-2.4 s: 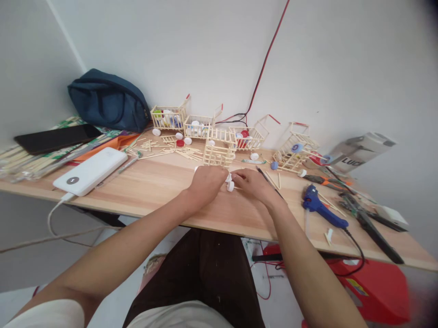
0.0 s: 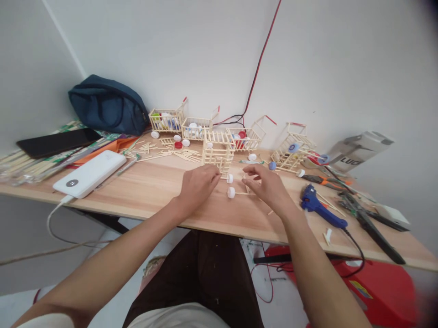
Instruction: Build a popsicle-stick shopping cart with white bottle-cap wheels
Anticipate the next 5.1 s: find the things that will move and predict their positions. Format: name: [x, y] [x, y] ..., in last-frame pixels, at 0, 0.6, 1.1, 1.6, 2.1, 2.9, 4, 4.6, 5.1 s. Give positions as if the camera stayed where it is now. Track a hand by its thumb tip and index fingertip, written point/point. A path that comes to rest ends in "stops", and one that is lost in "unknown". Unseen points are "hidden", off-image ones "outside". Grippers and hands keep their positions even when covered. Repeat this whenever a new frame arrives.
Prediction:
left hand: [217, 175]/[216, 178] [219, 159]/[220, 159] [221, 160]/[219, 162] [218, 160]/[217, 164] [216, 159]/[216, 164] [215, 159]/[215, 162] [217, 158]/[220, 158] stops
right hand: [245, 180]/[245, 174] [269, 193]/[266, 193] [232, 165]/[232, 163] [225, 163]/[225, 158] [226, 161]/[223, 158] [225, 161]/[223, 157] [311, 195]/[306, 190] [336, 217]/[337, 212] [320, 209]/[323, 204]

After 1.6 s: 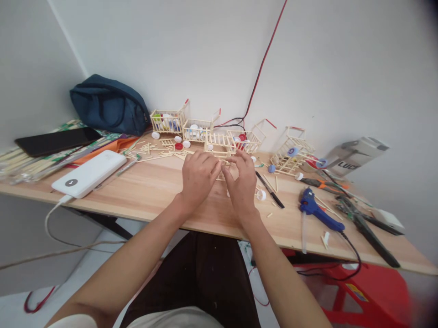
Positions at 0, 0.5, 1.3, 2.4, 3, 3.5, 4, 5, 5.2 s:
blue hot glue gun: [315, 208] [315, 208] [315, 208] [315, 208] [316, 207] [318, 206] [344, 192] [324, 197] [383, 210]
thin wooden stick: [222, 158] [221, 158] [220, 158] hidden hidden hidden hidden [266, 183] [256, 171]
left hand: [219, 162]/[217, 167] [216, 161]/[216, 166] [216, 161]/[216, 164] [218, 160]/[220, 160] [218, 160]/[219, 160] [218, 162]/[221, 160] [218, 161]/[220, 162] [271, 191]/[271, 198] [267, 178]/[264, 180]
right hand: [226, 166]/[226, 161] [227, 164]/[223, 161] [226, 163]/[224, 159] [310, 198]/[304, 193] [334, 220]/[334, 216] [317, 212]/[320, 207] [326, 200]/[316, 196] [313, 205]/[298, 203] [361, 208]/[343, 206]

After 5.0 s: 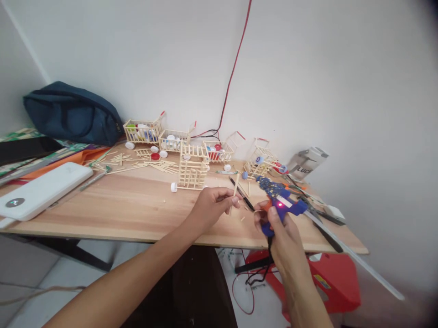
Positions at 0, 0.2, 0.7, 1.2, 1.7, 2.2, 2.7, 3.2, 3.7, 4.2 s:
blue hot glue gun: [279, 200] [320, 206] [382, 229] [369, 229] [321, 219] [230, 201] [218, 197] [215, 196] [212, 194] [212, 193]
thin wooden stick: [235, 190] [225, 179] [260, 200] [264, 201] [260, 198] stops
left hand: [238, 197]/[239, 203] [233, 186]/[232, 187] [266, 195]/[265, 194] [271, 199]/[265, 195] [233, 199]/[240, 201] [176, 173]/[177, 166] [190, 173]/[195, 169] stops
right hand: [272, 207]/[263, 206] [306, 206]/[296, 205] [356, 227]/[343, 224] [346, 229]/[332, 226] [301, 226]/[289, 220] [224, 214]/[219, 215] [211, 208]/[211, 208] [209, 205]/[208, 205] [206, 204]/[206, 204] [205, 203]/[206, 201]

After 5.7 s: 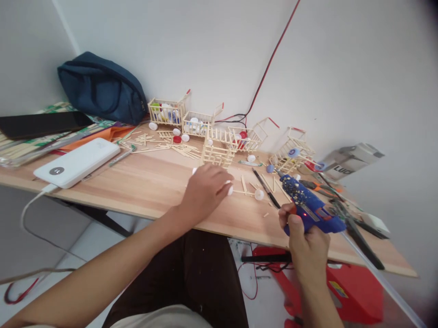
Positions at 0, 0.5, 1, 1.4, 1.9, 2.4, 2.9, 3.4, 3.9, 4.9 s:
blue hot glue gun: [309, 205] [299, 224] [280, 228] [268, 230] [262, 212] [258, 202] [251, 191] [248, 193] [272, 194] [274, 187]
stick axle with two white bottle-cap wheels: [244, 192] [244, 195] [235, 196] [229, 196] [224, 179] [225, 162] [226, 161] [224, 166] [223, 193] [225, 189]
left hand: [231, 182]/[233, 182] [235, 199]/[236, 202] [223, 195]/[224, 199] [216, 197]/[218, 203] [211, 182]/[212, 181] [212, 166]/[213, 161] [214, 164]/[215, 160] [212, 168]/[213, 163] [211, 193]/[209, 188] [207, 190]/[212, 188]
right hand: [290, 213]/[283, 216] [287, 233]/[279, 233] [272, 242]/[264, 241] [259, 245]/[255, 240] [252, 226]/[246, 227] [246, 216]/[241, 216] [240, 200]/[236, 203] [237, 203]/[234, 205] [256, 203]/[252, 200] [252, 193]/[253, 191]

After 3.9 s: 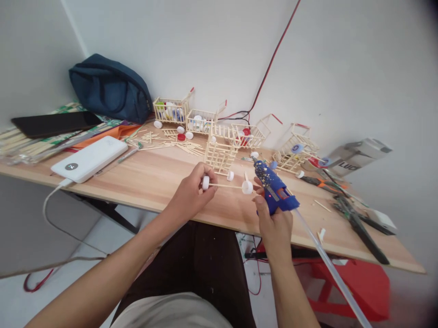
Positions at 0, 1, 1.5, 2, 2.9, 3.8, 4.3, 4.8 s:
blue hot glue gun: [274, 187] [276, 180] [290, 192] [277, 198] [254, 208] [254, 208] [259, 207] [265, 206]
stick axle with two white bottle-cap wheels: [227, 186] [228, 183] [229, 179] [231, 180] [227, 179] stops
left hand: [214, 186]/[212, 181] [210, 184]/[215, 182] [209, 181]/[215, 183] [212, 180]/[219, 183] [211, 180]/[216, 185] [210, 181]/[216, 185] [207, 180]/[215, 183] [206, 179]/[214, 183]
right hand: [258, 196]/[254, 194] [254, 186]/[255, 185] [269, 202]/[263, 200] unknown

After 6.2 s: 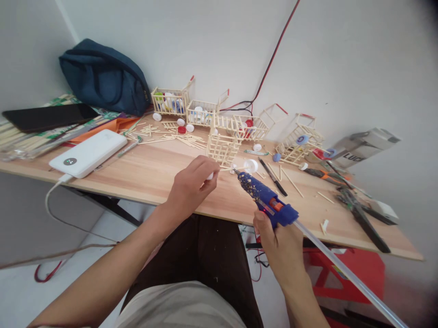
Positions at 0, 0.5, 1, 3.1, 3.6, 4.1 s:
blue hot glue gun: hidden [267, 199] [267, 200] [265, 203] [263, 202] [309, 194]

